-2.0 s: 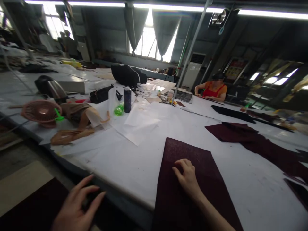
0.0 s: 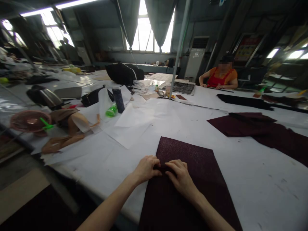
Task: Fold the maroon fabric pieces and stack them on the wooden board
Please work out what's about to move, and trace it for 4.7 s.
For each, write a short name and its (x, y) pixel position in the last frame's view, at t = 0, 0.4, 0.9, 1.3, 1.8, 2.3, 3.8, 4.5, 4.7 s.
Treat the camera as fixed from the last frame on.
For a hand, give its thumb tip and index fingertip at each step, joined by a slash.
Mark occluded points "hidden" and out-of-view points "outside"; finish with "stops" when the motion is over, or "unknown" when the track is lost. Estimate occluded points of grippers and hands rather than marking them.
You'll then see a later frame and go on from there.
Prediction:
maroon fabric piece: (188, 196) (182, 193) (182, 196) (184, 199) (188, 204) (190, 209) (197, 213) (199, 210) (198, 206)
left hand: (161, 174)/(159, 168) (157, 166)/(160, 167) (155, 169)/(159, 168) (155, 171)/(158, 169) (158, 176)/(162, 168) (160, 178)/(167, 168) (183, 185)/(194, 177) (196, 190)/(207, 182) (199, 190)/(210, 183)
right hand: (170, 171)/(166, 166) (168, 169)/(162, 168) (169, 172)/(160, 168) (168, 172)/(160, 169) (169, 173)/(162, 169) (182, 177)/(175, 173) (211, 187)/(203, 182) (223, 191)/(214, 186) (225, 193)/(217, 188)

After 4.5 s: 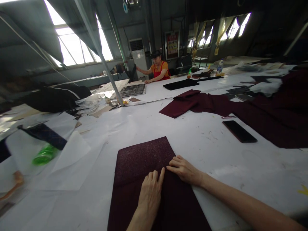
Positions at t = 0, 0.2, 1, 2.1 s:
maroon fabric piece: (156, 202) (156, 199) (155, 195) (139, 215)
left hand: (155, 183)/(162, 169) (157, 182)/(165, 168) (163, 177)/(173, 166) (116, 211)/(102, 195)
right hand: (172, 170)/(167, 169) (174, 170)/(169, 169) (189, 164)/(181, 162) (122, 191)/(120, 192)

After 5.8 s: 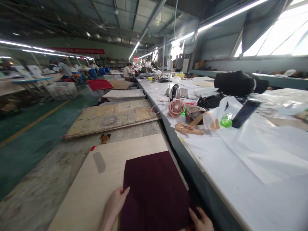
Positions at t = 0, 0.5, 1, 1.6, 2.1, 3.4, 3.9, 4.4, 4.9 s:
maroon fabric piece: (154, 191) (168, 169) stops

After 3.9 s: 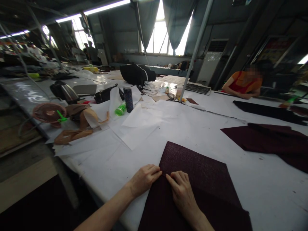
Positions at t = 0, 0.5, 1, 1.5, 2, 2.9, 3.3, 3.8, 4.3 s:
maroon fabric piece: (192, 209) (193, 210) (191, 218) (189, 221) (189, 220) (191, 223) (190, 224) (189, 220) (190, 219)
left hand: (159, 176)/(163, 175) (157, 176)/(161, 175) (160, 183)/(169, 175) (163, 186)/(174, 177) (170, 188)/(182, 181) (185, 199)/(200, 191) (191, 202)/(207, 195) (204, 208)/(217, 200) (208, 211)/(221, 203)
right hand: (172, 181)/(165, 176) (171, 182)/(165, 176) (175, 183)/(169, 180) (187, 189)/(180, 184) (197, 194)/(190, 188) (216, 203)/(206, 197) (225, 209)/(215, 201) (237, 215)/(225, 207) (246, 221)/(233, 212)

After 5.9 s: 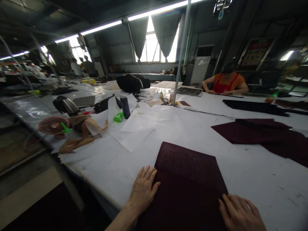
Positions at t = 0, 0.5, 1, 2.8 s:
maroon fabric piece: (183, 205) (177, 200) (177, 200) outside
left hand: (157, 182)/(158, 171) (155, 185)/(151, 166) (155, 186)/(150, 165) outside
right hand: (226, 206)/(220, 204) (159, 172)/(158, 170) (157, 174)/(158, 170) (68, 195)/(87, 183)

